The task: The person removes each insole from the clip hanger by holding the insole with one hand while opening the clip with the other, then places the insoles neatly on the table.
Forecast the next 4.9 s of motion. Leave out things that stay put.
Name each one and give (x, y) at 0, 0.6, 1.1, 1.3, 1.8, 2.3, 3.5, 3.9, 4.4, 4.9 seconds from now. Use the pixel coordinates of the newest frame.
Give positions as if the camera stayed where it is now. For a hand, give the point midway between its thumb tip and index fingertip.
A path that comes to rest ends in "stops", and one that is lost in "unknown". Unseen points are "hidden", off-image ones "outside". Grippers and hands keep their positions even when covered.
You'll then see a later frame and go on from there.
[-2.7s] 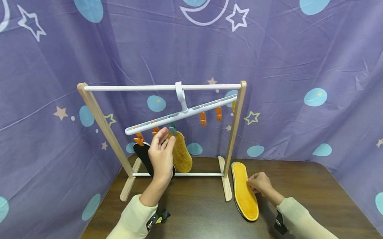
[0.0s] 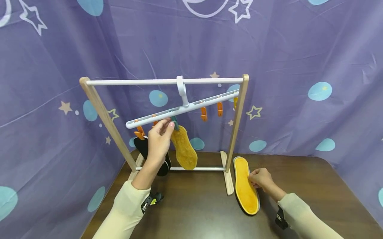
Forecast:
right hand: (246, 180) (246, 179) (245, 179) (245, 179) (245, 180) (245, 177) (210, 150) (200, 142) (191, 139) (186, 139)

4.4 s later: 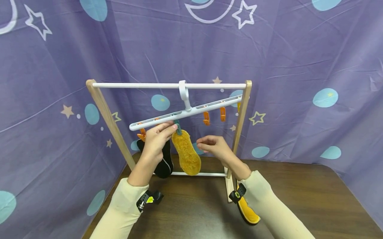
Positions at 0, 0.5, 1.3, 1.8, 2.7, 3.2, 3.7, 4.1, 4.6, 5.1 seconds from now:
right hand: (193, 144) (188, 145) (187, 149) stops

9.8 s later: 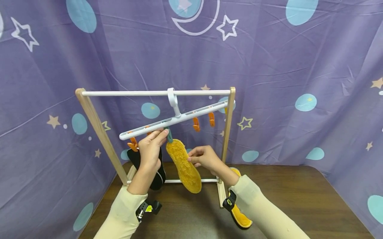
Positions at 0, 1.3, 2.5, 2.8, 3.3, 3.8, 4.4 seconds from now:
fuzzy yellow insole: (184, 166) (186, 167) (198, 173) (204, 175) (214, 177) (226, 181) (237, 183)
right hand: (183, 159) (185, 160) (198, 165) (204, 167) (214, 170) (225, 174) (236, 175)

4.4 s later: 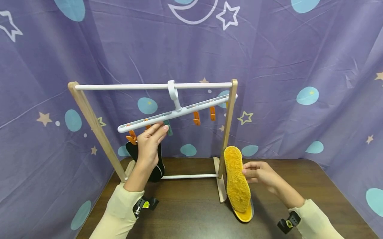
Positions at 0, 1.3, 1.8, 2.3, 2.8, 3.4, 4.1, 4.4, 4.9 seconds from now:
fuzzy yellow insole: (237, 179) (240, 185) (239, 185) stops

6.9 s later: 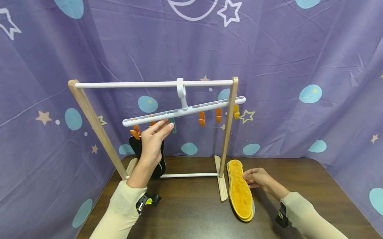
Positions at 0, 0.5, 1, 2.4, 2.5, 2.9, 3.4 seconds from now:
left hand: (165, 122) (166, 122) (166, 123) (168, 124) (168, 125) (170, 132) (164, 135)

